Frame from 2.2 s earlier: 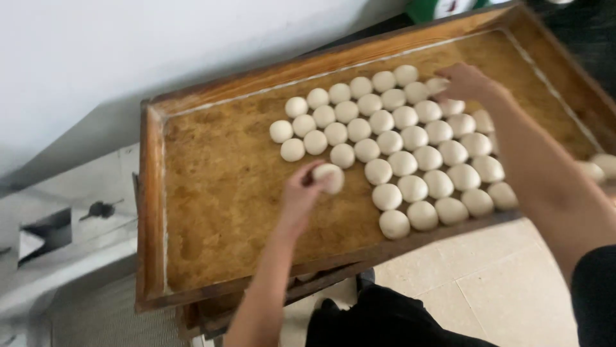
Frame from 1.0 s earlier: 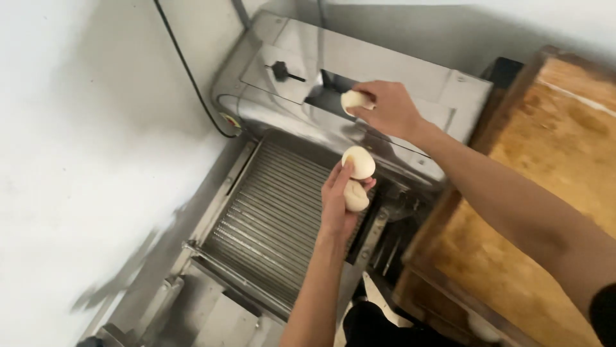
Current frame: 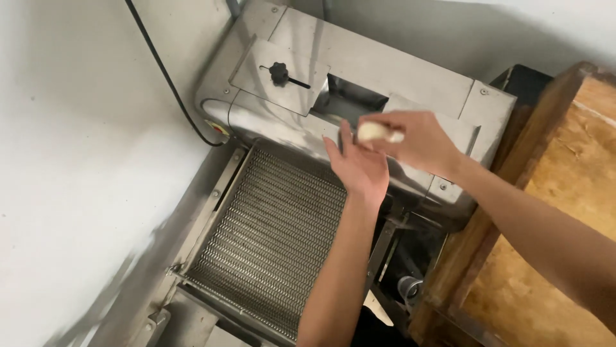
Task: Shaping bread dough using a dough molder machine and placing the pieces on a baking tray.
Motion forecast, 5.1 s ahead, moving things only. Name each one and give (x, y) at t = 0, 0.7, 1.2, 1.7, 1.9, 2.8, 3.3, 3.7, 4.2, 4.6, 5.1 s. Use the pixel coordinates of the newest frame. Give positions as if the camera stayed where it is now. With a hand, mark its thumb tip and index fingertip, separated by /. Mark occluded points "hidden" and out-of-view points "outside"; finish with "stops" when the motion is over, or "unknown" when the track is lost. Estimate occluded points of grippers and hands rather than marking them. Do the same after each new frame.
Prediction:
round dough ball: outside outside outside outside outside (385, 175) (381, 115) hidden hidden hidden hidden
round dough ball: outside outside outside outside outside (366, 109) hidden hidden hidden hidden hidden
left hand: (326, 143)/(351, 122) outside outside outside outside (349, 151)/(369, 138) (338, 145)/(354, 125) (322, 241)/(352, 213) outside outside outside
right hand: (368, 141)/(365, 118) outside outside outside outside (358, 118)/(360, 99) (374, 130)/(373, 108) (480, 123)/(467, 113) outside outside outside

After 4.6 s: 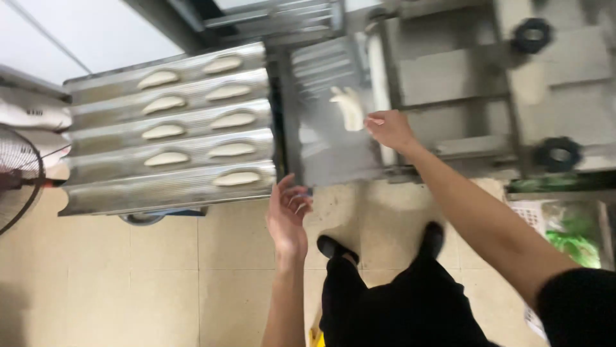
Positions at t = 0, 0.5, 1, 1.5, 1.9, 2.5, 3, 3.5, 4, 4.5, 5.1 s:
shaped dough roll: (348, 109) (331, 89) (138, 103) (100, 87) stops
shaped dough roll: hidden hidden hidden hidden (347, 98) (202, 111) (103, 112) stops
shaped dough roll: hidden hidden hidden hidden hidden hidden hidden (348, 96) (297, 95) (102, 138) (97, 136)
left hand: (273, 185)/(291, 174) (258, 119)/(265, 121) (122, 101)/(135, 101) (99, 100)/(95, 93) (154, 96)/(157, 92) (172, 99)/(188, 102) (99, 110)/(98, 115) (142, 102)/(144, 99) (249, 106)/(257, 98) (97, 134)/(108, 135) (115, 121)/(114, 119)
right hand: (369, 120)/(372, 115) (323, 96)/(332, 88) (131, 104)/(136, 95) (117, 80)/(114, 74) (341, 106)/(352, 94) (182, 111)/(191, 99) (106, 111)/(103, 101) (342, 105)/(355, 94) (299, 98)/(303, 98) (112, 145)/(113, 135) (305, 90)/(314, 86)

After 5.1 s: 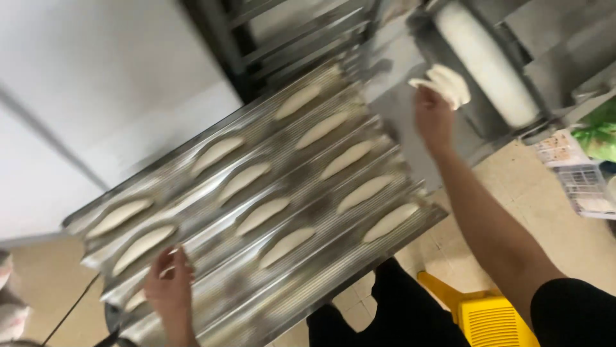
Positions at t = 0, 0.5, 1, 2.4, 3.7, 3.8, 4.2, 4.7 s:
shaped dough roll: (449, 85) (461, 71) (322, 193) (182, 313) stops
shaped dough roll: hidden hidden hidden (445, 80) (208, 345) stops
shaped dough roll: hidden (437, 89) (437, 89) (437, 89) (437, 89) (437, 89) (437, 82) (381, 214)
left hand: (186, 248)/(175, 247) (398, 142)/(390, 135) (305, 188)/(315, 186) (349, 173)/(339, 168) outside outside (327, 207)/(314, 193) (363, 222)/(361, 213)
right hand: (414, 95)/(415, 88) (457, 76)/(474, 62) (350, 198)/(335, 182) (445, 89)/(455, 84) (286, 260)/(276, 251) (330, 198)/(325, 189) (440, 91)/(445, 76) (395, 216)/(377, 203)

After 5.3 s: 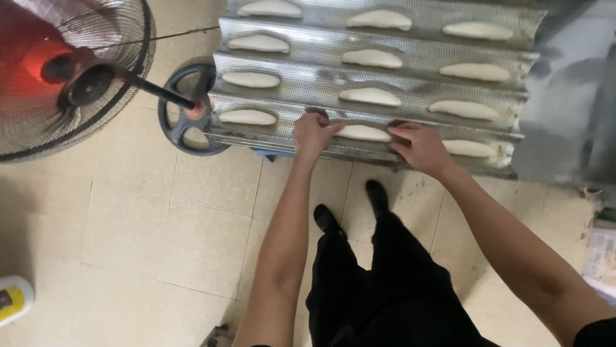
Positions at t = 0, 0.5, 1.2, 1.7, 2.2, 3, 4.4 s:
perforated metal baguette tray: hidden hidden (192, 299) (186, 276) (179, 273) (318, 182) outside
left hand: (343, 125)/(327, 124) (351, 273)/(373, 242) outside (253, 333)/(256, 321) (255, 334)/(256, 320) (285, 254)/(289, 254) outside
right hand: (390, 144)/(388, 128) (287, 129)/(280, 125) (179, 291)/(182, 287) (196, 277)/(196, 266) (194, 270)/(190, 257) (451, 77)/(452, 75) outside

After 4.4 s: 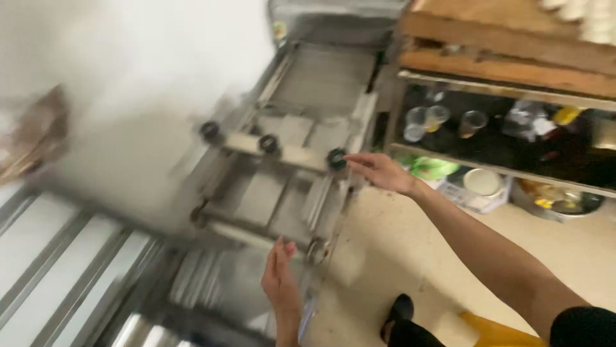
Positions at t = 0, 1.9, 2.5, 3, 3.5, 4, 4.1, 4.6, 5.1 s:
left hand: (277, 252)/(277, 240) outside outside outside outside outside outside outside outside

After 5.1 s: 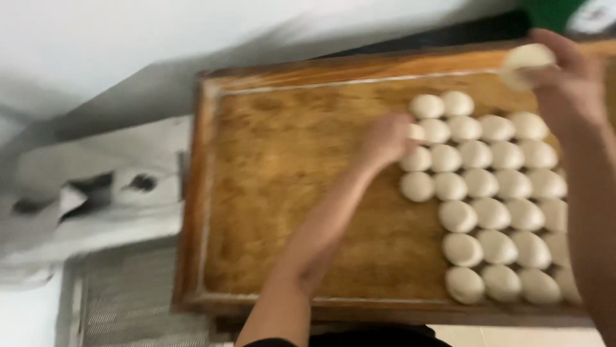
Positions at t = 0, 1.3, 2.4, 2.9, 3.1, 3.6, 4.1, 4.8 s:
round dough ball: (413, 133) outside hidden hidden hidden hidden hidden hidden
left hand: (417, 144)/(407, 132) (87, 243)/(106, 216) outside outside outside outside outside outside
right hand: (516, 78)/(523, 44) (73, 212)/(73, 196) (100, 277)/(106, 260) outside outside outside outside outside

